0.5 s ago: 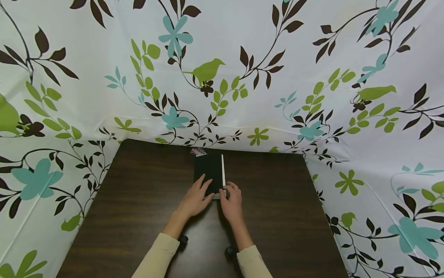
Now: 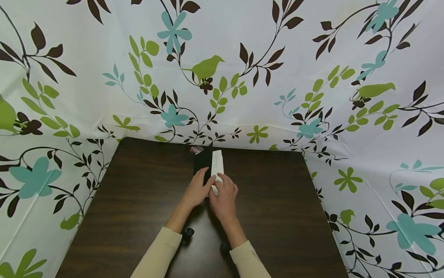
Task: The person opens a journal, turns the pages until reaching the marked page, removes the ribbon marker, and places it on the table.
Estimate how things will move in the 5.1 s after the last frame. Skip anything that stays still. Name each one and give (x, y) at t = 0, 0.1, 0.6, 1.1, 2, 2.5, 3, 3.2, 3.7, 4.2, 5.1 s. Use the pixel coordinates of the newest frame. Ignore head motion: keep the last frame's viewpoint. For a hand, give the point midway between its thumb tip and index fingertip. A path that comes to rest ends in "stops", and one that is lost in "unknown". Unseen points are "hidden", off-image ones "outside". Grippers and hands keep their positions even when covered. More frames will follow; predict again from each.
black journal with blank pages: (208, 171) (209, 170) (209, 171) (208, 171) (201, 171) (197, 171) stops
left hand: (209, 173) (208, 171) (199, 169) (197, 167) (184, 173) (173, 175) (168, 176) (166, 173) unknown
right hand: (207, 188) (205, 188) (214, 180) (215, 185) (186, 187) (198, 190) (200, 195) (202, 195) (204, 196) (205, 194) (202, 176)

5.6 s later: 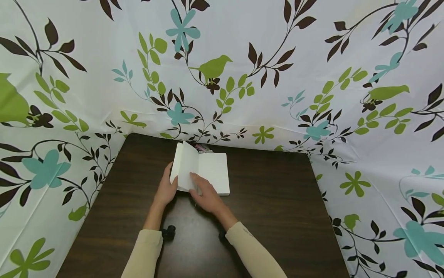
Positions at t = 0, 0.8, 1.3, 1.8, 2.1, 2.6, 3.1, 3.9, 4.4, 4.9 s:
right hand: (187, 183) (183, 189) (198, 186) (207, 190) (209, 190) (214, 193) (215, 192) (207, 175) (192, 180) (188, 186)

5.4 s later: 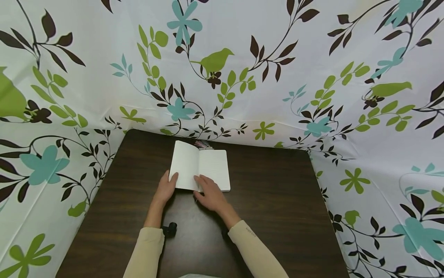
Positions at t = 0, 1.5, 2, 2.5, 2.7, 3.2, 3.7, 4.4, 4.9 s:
right hand: (191, 186) (212, 191) (218, 180) (213, 171) (207, 172) (195, 172) (184, 182) (187, 183) (198, 184)

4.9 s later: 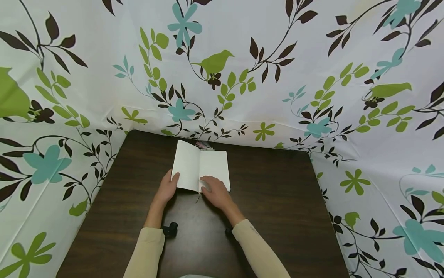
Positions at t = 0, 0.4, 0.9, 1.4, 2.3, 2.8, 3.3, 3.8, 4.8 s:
right hand: (198, 185) (205, 188) (210, 188) (211, 188) (216, 183) (215, 174) (201, 172) (185, 183) (195, 183)

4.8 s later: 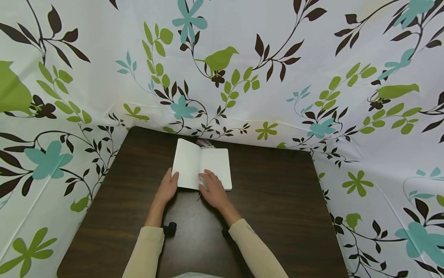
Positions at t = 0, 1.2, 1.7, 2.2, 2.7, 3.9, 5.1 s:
right hand: (196, 181) (213, 187) (214, 187) (217, 188) (221, 172) (192, 183) (207, 167)

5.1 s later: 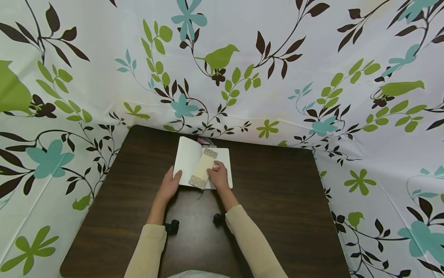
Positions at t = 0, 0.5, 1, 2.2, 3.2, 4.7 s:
cream bookmark with pink tassel: (203, 168) (207, 168) (235, 162) (245, 169) stops
right hand: (208, 166) (211, 165) (241, 160) (255, 165) (206, 172) (211, 186)

